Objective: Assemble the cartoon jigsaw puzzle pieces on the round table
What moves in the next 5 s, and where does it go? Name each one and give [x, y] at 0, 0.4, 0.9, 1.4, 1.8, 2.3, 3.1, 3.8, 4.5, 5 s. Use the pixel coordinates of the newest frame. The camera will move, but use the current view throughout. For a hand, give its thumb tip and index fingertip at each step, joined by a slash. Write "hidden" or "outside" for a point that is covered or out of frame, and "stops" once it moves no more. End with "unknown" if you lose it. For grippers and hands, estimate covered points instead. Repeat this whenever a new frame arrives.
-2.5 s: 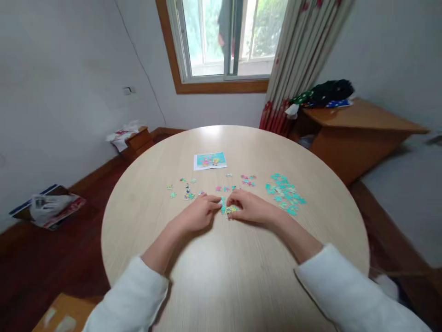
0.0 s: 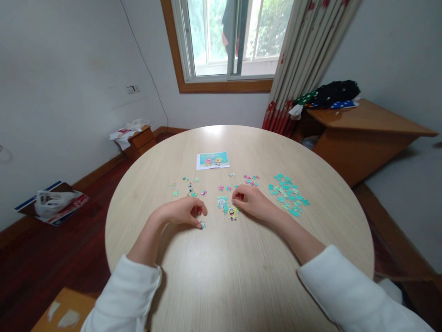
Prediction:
light blue and pink puzzle piece: [202, 225] [204, 222] [219, 213] [222, 213] [222, 218] [223, 226] stops
left hand: [201, 227]/[203, 219] [200, 225]/[202, 224] [218, 213]/[217, 215] [220, 212]/[220, 215] [222, 216]/[221, 220] [215, 203]/[222, 206] [212, 209]/[227, 207] [221, 210]/[227, 214] stops
right hand: [235, 200]/[233, 203] [235, 200]/[234, 203] [235, 200]/[233, 203] [235, 200]/[233, 202] [235, 201]/[233, 203] [232, 204]/[229, 207] [231, 217]/[228, 219] [233, 217]/[230, 222] [230, 214]/[227, 218] [230, 212]/[229, 211]

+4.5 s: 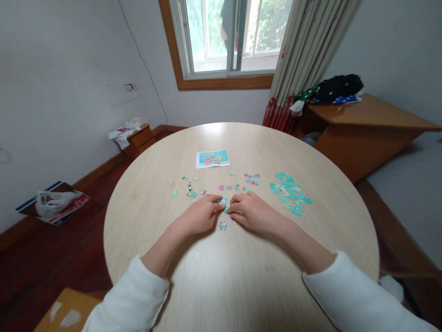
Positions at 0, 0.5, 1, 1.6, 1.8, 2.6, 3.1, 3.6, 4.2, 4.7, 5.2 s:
right hand: [230, 214]/[228, 218] [230, 212]/[230, 210] [231, 212]/[229, 211] [229, 211]/[229, 212] [229, 211]/[230, 212] [228, 210]/[230, 213] [227, 207]/[228, 210] [226, 203]/[225, 207] [225, 204]/[224, 207] [229, 199]/[227, 204] [233, 195]/[231, 198]

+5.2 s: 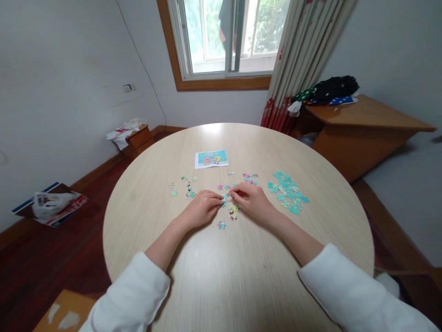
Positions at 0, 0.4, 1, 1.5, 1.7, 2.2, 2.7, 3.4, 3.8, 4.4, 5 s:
teal cartoon puzzle section: [224, 198] [213, 197] hidden hidden hidden hidden hidden hidden [213, 197] stops
small teal puzzle piece: [227, 196] [226, 202] [223, 201] [225, 209] [227, 211] [228, 210] [227, 211] [228, 211] [227, 212] [228, 211] hidden
left hand: [220, 206]/[227, 206] [212, 202]/[215, 204] [223, 206]/[223, 203] [223, 211]/[223, 212] [226, 212]/[226, 213] [227, 213]/[227, 215] [227, 214]/[227, 216] [221, 205]/[230, 205] [208, 191]/[211, 193] [201, 189]/[203, 191] [207, 202]/[215, 206]
right hand: [232, 194]/[230, 197] [229, 202]/[227, 205] [227, 205]/[225, 209] [233, 215]/[229, 212] [233, 214]/[230, 213] [233, 215]/[229, 212] [233, 215]/[229, 211] [235, 213]/[231, 209] [234, 207]/[232, 206] [232, 212]/[230, 210] [216, 211]/[215, 208]

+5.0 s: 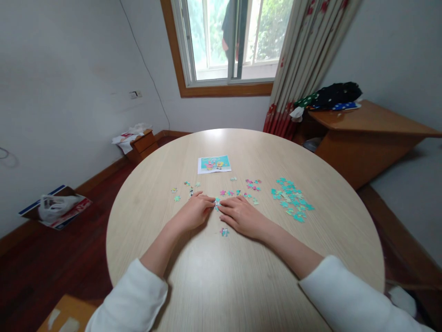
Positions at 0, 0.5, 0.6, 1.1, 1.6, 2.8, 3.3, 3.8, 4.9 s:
left hand: [210, 207]/[217, 212] [211, 209]/[221, 214] [211, 209]/[221, 214] [209, 209]/[220, 215] [209, 210]/[219, 215] [208, 209]/[221, 214] [208, 209]/[222, 214] [209, 210]/[222, 207] [202, 195]/[204, 193]
right hand: [219, 217]/[218, 214] [218, 211]/[217, 212] [220, 210]/[218, 212] [219, 210]/[216, 210] [219, 209]/[217, 210] [219, 208]/[218, 210] [218, 209]/[217, 212] [225, 202]/[221, 204] [269, 182]/[263, 181]

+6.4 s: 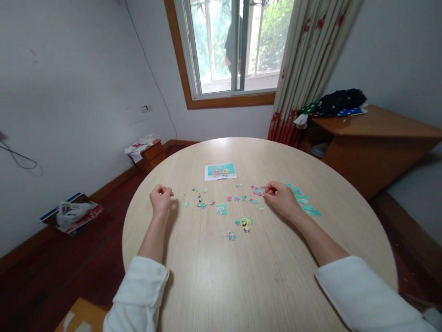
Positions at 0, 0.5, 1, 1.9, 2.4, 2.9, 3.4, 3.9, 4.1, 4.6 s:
light blue and pink puzzle piece: [231, 236] [231, 236] [231, 236] [231, 236] [231, 236] [231, 236] [231, 236] [232, 235] [226, 232] [210, 214]
pink and teal puzzle piece: hidden hidden hidden hidden [264, 192] [266, 191] [262, 189] [254, 189] stops
left hand: [170, 190]/[165, 194] [179, 189]/[174, 190] [178, 194]/[175, 193] [178, 188]/[176, 190] [180, 190]/[179, 191] [181, 190]/[179, 191] [185, 190]/[184, 192] [234, 233]/[224, 231] [230, 236]/[220, 231] [212, 219]/[207, 219]
right hand: [267, 194]/[266, 195] [264, 194]/[272, 197] [271, 191]/[278, 195] [286, 183]/[283, 183] [267, 190]/[264, 192] [268, 191]/[269, 192] [264, 191]/[260, 187] [254, 192]/[253, 191] [251, 191]/[254, 191] [250, 191]/[253, 191]

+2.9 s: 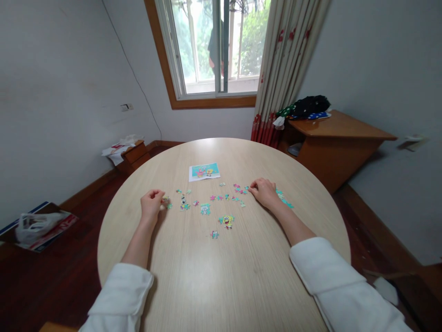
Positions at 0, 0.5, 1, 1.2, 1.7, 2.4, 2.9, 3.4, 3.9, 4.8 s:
light blue and pink puzzle piece: [215, 234] [215, 234] [216, 234] [210, 231] [194, 215] [213, 209] [214, 210] [207, 202] [206, 202] [219, 229]
pink and teal puzzle piece: [247, 189] [244, 187] [236, 188] [235, 189] [233, 190] [219, 202] [219, 206] [225, 194] [227, 195] [224, 200]
left hand: [164, 193]/[162, 194] [168, 192]/[167, 194] [217, 232]/[207, 231] [213, 235]/[204, 231] [196, 220]/[191, 220] [214, 212]/[215, 203] [217, 213]/[218, 207] [209, 202]/[208, 200] [210, 205]/[207, 203] [220, 231]/[216, 234]
right hand: [249, 188]/[251, 189] [246, 189]/[242, 185] [236, 190]/[235, 189] [233, 190]/[235, 189] [231, 190]/[235, 189] [219, 207]/[219, 200] [219, 209]/[224, 203] [224, 195]/[225, 195] [228, 192]/[227, 194] [225, 203]/[223, 205]

